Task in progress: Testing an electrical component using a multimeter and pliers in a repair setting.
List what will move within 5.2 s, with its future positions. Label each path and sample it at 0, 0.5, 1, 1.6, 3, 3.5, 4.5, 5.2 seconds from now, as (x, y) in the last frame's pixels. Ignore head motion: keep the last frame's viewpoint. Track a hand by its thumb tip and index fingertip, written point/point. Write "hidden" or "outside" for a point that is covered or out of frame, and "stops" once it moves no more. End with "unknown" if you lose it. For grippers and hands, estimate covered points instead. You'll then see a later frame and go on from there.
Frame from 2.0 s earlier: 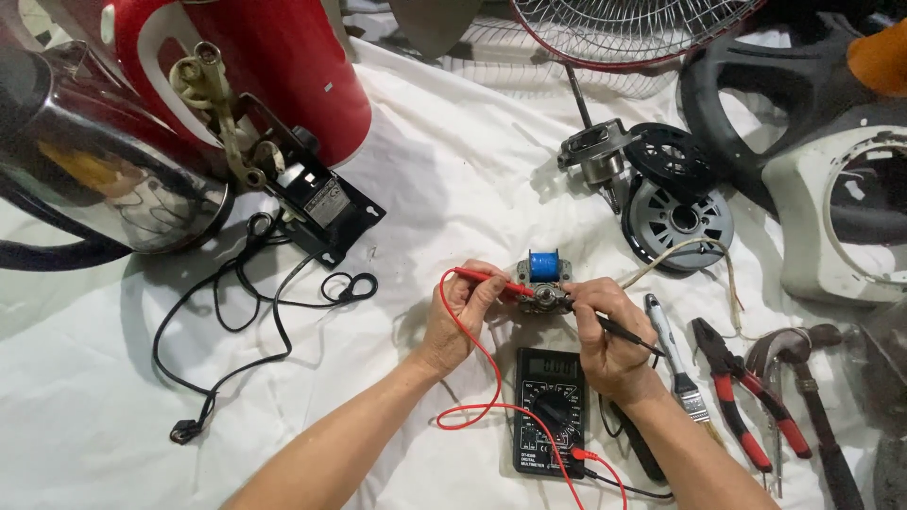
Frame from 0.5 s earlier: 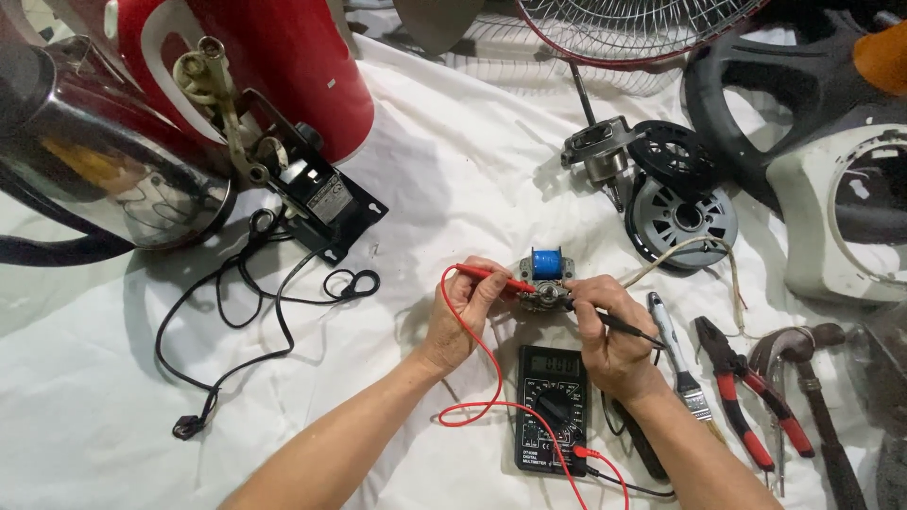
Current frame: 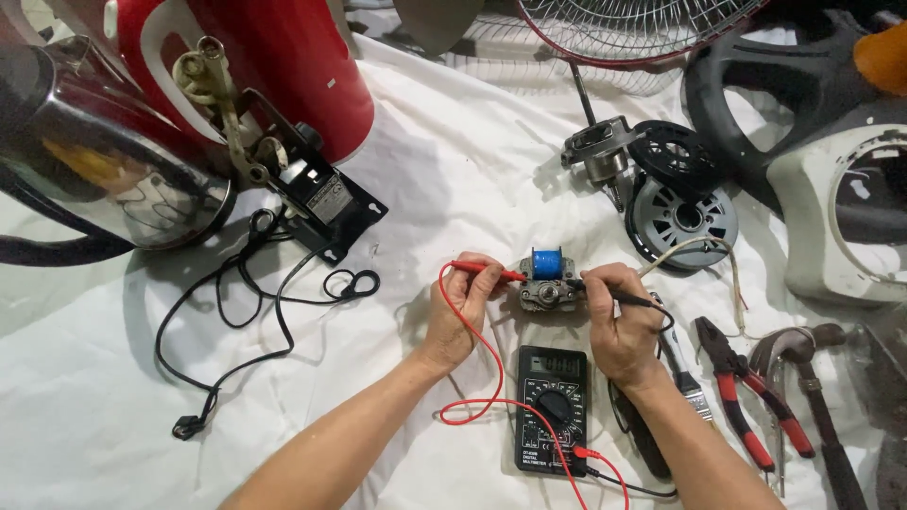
black multimeter probe: (611, 293) (620, 286) (617, 283) (620, 282) (625, 279) (614, 276) (617, 278) (619, 286)
right hand: (596, 275)/(590, 282) (613, 267)/(605, 275) (608, 268)/(603, 272) (610, 264)/(597, 276) (611, 264)/(599, 272) (595, 268)/(592, 266) (604, 263)/(594, 266) (607, 268)/(594, 277)

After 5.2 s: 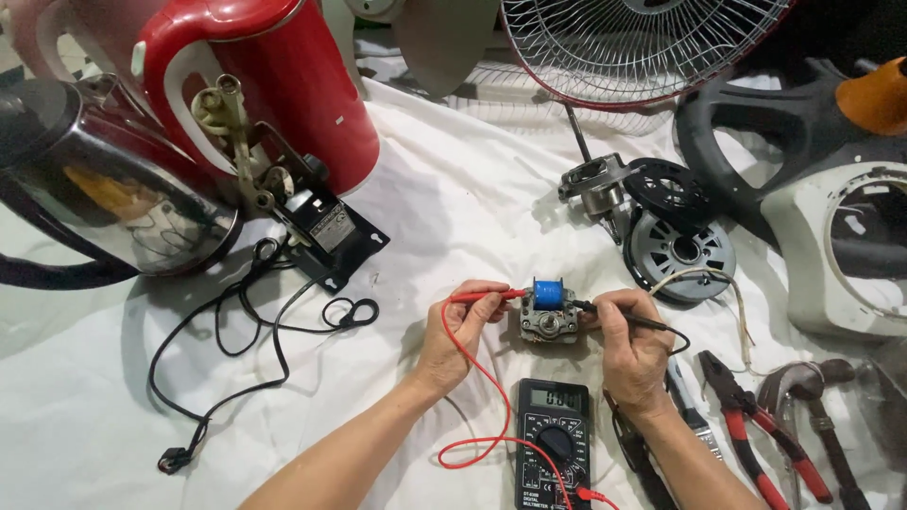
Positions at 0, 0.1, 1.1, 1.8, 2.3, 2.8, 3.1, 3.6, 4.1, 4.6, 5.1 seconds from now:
black multimeter probe: (619, 316) (621, 317) (615, 331) (616, 334) (616, 333) (616, 341) (616, 340) (616, 338) (615, 340) stops
left hand: (498, 290)/(507, 287) (496, 289)/(506, 291) (509, 299)/(514, 315) (512, 303)/(519, 318) (507, 298)/(516, 307) (505, 299)/(515, 307) (507, 299)/(518, 307) (502, 296)/(512, 303) (507, 299)/(517, 305) (501, 303)/(513, 308) (506, 307)/(517, 306)
right hand: (607, 298)/(594, 307) (610, 299)/(595, 309) (604, 310)/(589, 327) (599, 313)/(587, 328) (603, 312)/(590, 324) (590, 323)/(578, 329) (591, 321)/(579, 327) (599, 319)/(587, 326) (595, 322)/(583, 328) (597, 326)/(588, 328) (593, 330)/(585, 333)

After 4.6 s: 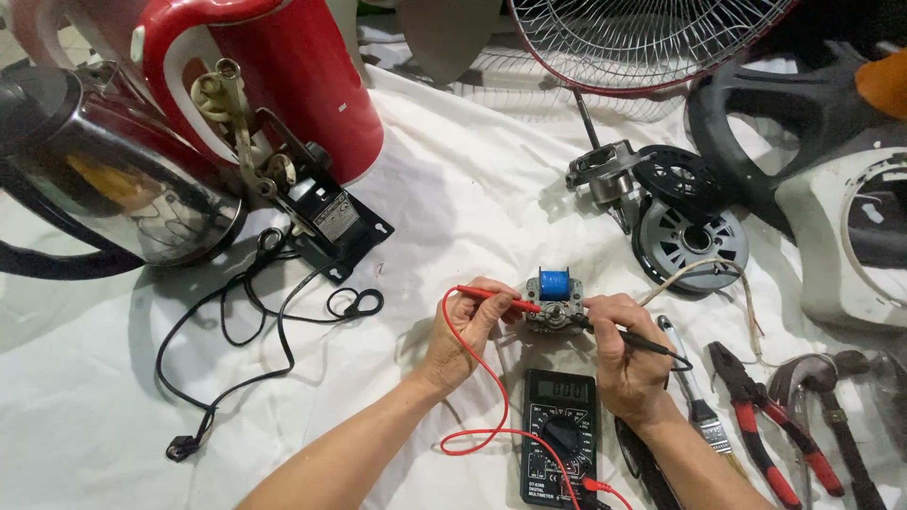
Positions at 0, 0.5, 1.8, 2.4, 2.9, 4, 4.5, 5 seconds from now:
black multimeter probe: (622, 336) (624, 340) (625, 327) (625, 331) (620, 312) (622, 305) stops
right hand: (604, 319)/(594, 320) (600, 323)/(592, 325) (610, 311)/(595, 313) (605, 315)/(595, 317) (606, 296)/(595, 307) (607, 291)/(597, 289) (614, 288)/(601, 293) (615, 284)/(603, 296)

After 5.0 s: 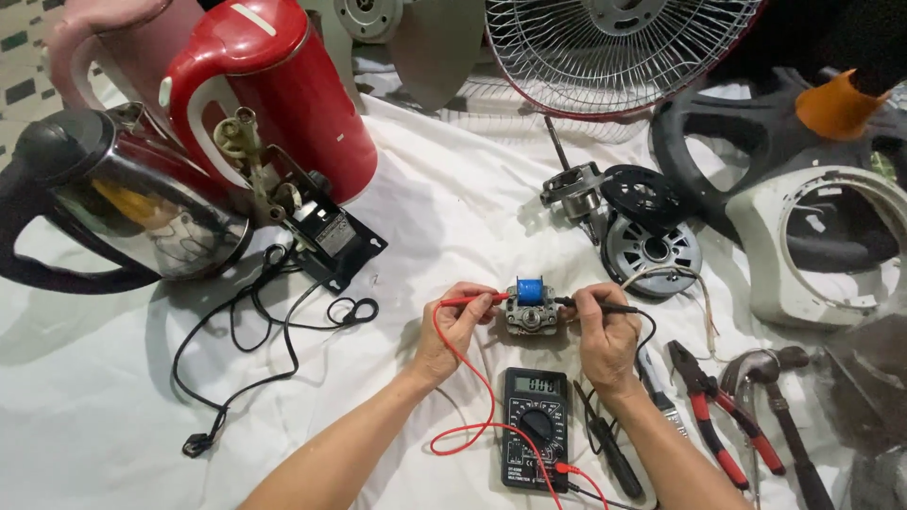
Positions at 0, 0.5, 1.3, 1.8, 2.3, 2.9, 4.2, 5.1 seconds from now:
black multimeter probe: (595, 306) (594, 308) (594, 308) (595, 307) (591, 304) (587, 299) (591, 309) (490, 345)
left hand: (491, 293)/(497, 292) (489, 293)/(496, 300) (489, 294)/(496, 303) (485, 290)/(492, 301) (489, 293)/(495, 290) (493, 295)/(496, 280) (490, 293)/(497, 288) (489, 316)/(493, 308)
right hand: (583, 290)/(573, 300) (579, 291)/(569, 304) (580, 291)/(568, 306) (585, 292)/(572, 304) (577, 290)/(571, 296) (574, 290)/(570, 290) (568, 302)/(558, 299) (457, 348)/(466, 343)

